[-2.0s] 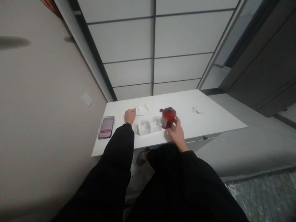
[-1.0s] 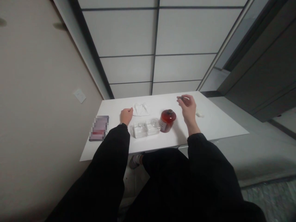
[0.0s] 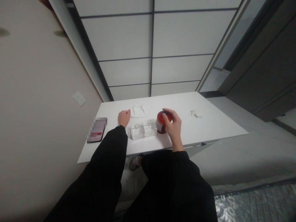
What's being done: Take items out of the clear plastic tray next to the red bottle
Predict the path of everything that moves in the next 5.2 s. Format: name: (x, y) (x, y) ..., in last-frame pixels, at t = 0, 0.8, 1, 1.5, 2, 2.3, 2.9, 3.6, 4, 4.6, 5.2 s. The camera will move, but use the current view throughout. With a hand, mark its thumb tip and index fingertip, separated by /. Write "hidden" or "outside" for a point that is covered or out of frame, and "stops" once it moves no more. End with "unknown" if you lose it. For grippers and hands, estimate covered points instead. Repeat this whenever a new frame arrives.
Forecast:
left hand: (129, 110)/(128, 117) (131, 109)/(128, 116) (130, 109)/(128, 116) (131, 109)/(129, 116) (130, 110)/(128, 117) (130, 110)/(129, 116) (129, 110)/(128, 117) (131, 110)/(130, 117) (125, 110)/(127, 113) (131, 114)/(132, 110) (134, 112)/(135, 108)
right hand: (164, 114)/(163, 111) (160, 117)/(163, 111) (161, 117)/(162, 110) (160, 117)/(167, 106) (160, 117)/(166, 106) (160, 118)/(166, 109) (161, 116)/(162, 111) (163, 114)/(165, 113) (176, 115)/(179, 109) (121, 141)/(118, 148) (124, 139)/(120, 145)

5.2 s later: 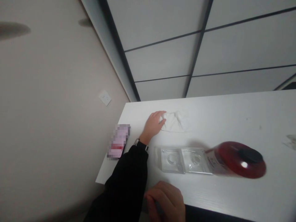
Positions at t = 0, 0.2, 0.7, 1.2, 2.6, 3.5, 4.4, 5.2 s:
white pump insert with tube: (165, 120) (164, 118) (163, 116) (160, 115) (174, 157) (172, 159) (170, 157) (170, 156)
left hand: (164, 119)/(167, 113) (163, 118)/(164, 112) (160, 115)/(161, 109) (159, 115)/(160, 109) (175, 164)/(171, 153) (175, 168)/(172, 149) (174, 166)/(172, 147) (174, 165)/(172, 150)
right hand: (152, 191)/(146, 201) (152, 192)/(146, 202) (151, 189)/(146, 198) (152, 187)/(146, 197) (181, 171)/(190, 162) (185, 174)/(196, 177) (176, 188)/(172, 197) (176, 187)/(170, 196)

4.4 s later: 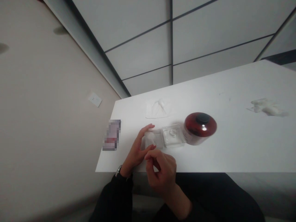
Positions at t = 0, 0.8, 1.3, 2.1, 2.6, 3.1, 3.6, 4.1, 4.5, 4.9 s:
white pump insert with tube: (161, 105) (161, 105) (161, 105) (161, 105) (161, 105) (159, 102) (165, 117) (171, 127) (171, 130) (172, 130)
left hand: (155, 145)/(153, 130) (155, 144)/(153, 132) (154, 136)/(153, 133) (155, 136)/(154, 133) (152, 106)/(152, 103) (162, 99)/(158, 96) (171, 123)/(166, 108) (174, 133)/(174, 122) (171, 135)/(176, 118) (171, 135)/(173, 114)
right hand: (151, 157)/(146, 162) (151, 156)/(144, 162) (154, 154)/(149, 160) (156, 153)/(152, 160) (169, 154)/(164, 161) (171, 150)/(167, 155) (189, 139)/(178, 136) (175, 139)/(179, 128) (172, 139)/(178, 129) (166, 140)/(174, 126)

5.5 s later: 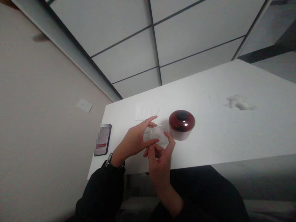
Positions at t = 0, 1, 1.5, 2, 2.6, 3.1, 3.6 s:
left hand: (157, 141)/(157, 117) (158, 143)/(156, 124) (161, 136)/(156, 120) (157, 137)/(159, 116) (162, 136)/(159, 116) (158, 135)/(164, 112) (150, 147)/(144, 127)
right hand: (152, 144)/(160, 136) (153, 146)/(156, 147) (155, 144)/(166, 131) (156, 142)/(163, 131) (154, 142)/(163, 129) (157, 142)/(161, 128) (158, 146)/(162, 129)

